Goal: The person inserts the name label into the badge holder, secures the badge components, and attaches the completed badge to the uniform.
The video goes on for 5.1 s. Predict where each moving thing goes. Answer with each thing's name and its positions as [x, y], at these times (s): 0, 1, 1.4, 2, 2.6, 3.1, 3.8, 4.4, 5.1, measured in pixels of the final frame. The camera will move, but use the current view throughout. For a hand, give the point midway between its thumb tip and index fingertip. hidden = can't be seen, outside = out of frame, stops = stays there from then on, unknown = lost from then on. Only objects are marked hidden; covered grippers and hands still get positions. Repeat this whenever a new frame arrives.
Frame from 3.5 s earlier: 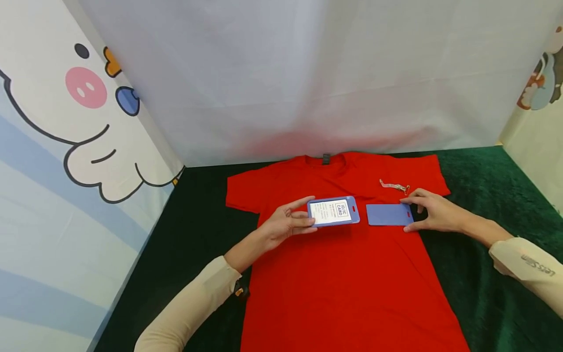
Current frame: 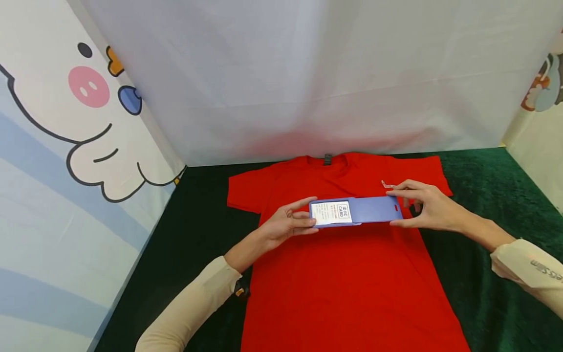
blue badge back cover: [376, 209] [376, 211] [375, 210] [372, 212] [364, 214] [354, 214] [352, 214] stops
right hand: [381, 208] [380, 208] [381, 208] [378, 211] [370, 213] [361, 213] [359, 213] [358, 214] [354, 215]

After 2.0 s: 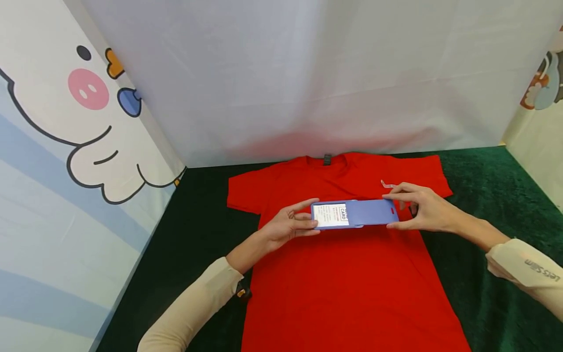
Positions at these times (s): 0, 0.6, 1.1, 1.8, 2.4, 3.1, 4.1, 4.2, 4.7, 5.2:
blue badge back cover: [372, 212] [364, 214] [354, 214] [352, 214] [352, 214] [349, 217] [345, 214] [345, 215] [344, 217] [352, 214]
right hand: [378, 211] [369, 213] [361, 213] [359, 213] [357, 214] [354, 215] [355, 207] [355, 208] [352, 208] [362, 205]

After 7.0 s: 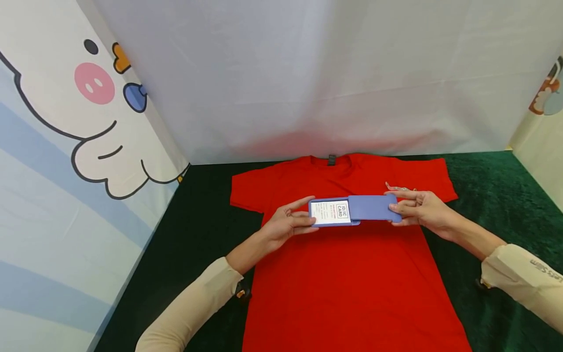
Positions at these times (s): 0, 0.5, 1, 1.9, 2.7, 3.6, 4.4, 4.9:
blue badge holder with name card: [334, 212] [334, 212] [339, 213] [339, 215] [349, 215] stops
blue badge back cover: [375, 207] [375, 210] [370, 212] [370, 214] [357, 214] [352, 215] [348, 217] [347, 218]
left hand: [308, 205] [309, 205] [312, 205] [313, 206] [322, 206] [317, 211] stops
right hand: [378, 198] [380, 201] [378, 203] [378, 205] [365, 204] [360, 204] stops

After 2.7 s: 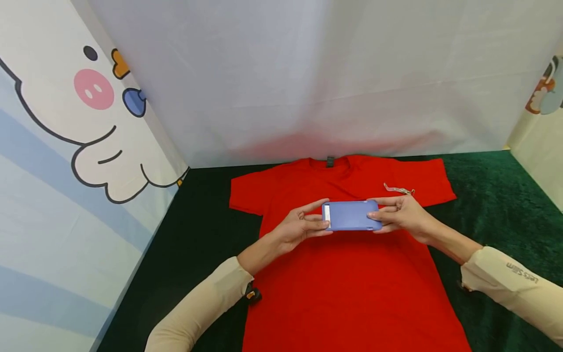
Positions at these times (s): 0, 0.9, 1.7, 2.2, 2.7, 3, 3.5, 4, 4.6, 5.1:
blue badge holder with name card: [347, 216] [345, 218] [346, 218] [345, 219] [338, 217] stops
blue badge back cover: [355, 215] [351, 217] [347, 218] [346, 219] [338, 217] stops
metal badge clip with clear strap: [399, 190] [399, 190] [399, 190] [399, 190] [399, 190] [399, 190] [399, 190] [398, 191] [399, 192] [391, 205]
left hand: [321, 208] [316, 212] [317, 213] [316, 212] [311, 210] stops
right hand: [363, 205] [359, 205] [359, 207] [357, 209] [376, 197] [393, 179] [386, 183] [384, 188] [386, 192] [379, 203]

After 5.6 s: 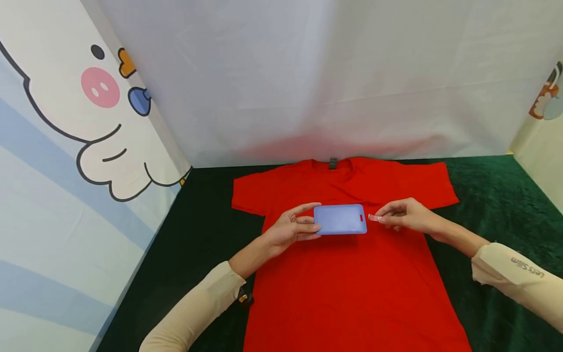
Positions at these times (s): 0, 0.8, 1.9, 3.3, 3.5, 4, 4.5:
metal badge clip with clear strap: [382, 219] [375, 222] [377, 224] [373, 226] [372, 226] [369, 224] [368, 225]
right hand: [369, 216] [362, 219] [359, 211] [357, 224] stops

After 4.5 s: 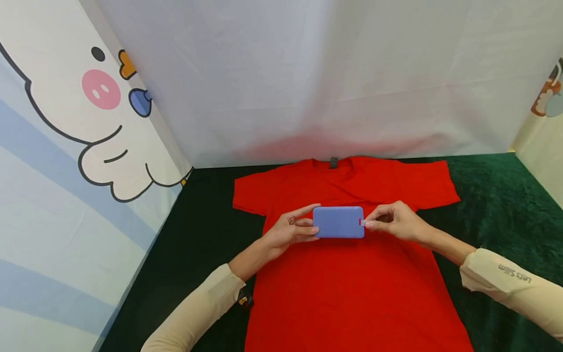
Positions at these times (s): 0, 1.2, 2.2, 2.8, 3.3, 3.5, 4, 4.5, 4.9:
blue badge holder with name card: [339, 222] [338, 220] [341, 223] [339, 220] [333, 214] [330, 214] [337, 211] [345, 216] [353, 227]
blue badge back cover: [339, 222] [338, 220] [341, 223] [339, 220] [333, 214] [330, 214] hidden hidden hidden
metal badge clip with clear strap: [368, 224] [370, 221] [370, 224] [369, 220] [369, 211] [367, 211] [363, 203] [361, 193] [359, 198]
left hand: [312, 214] [311, 213] [314, 214] [312, 211] [307, 208] [307, 208] [311, 212] [320, 223] [327, 227]
right hand: [358, 223] [359, 219] [359, 222] [360, 216] [361, 210] [361, 211] [360, 199] [357, 187] [352, 189]

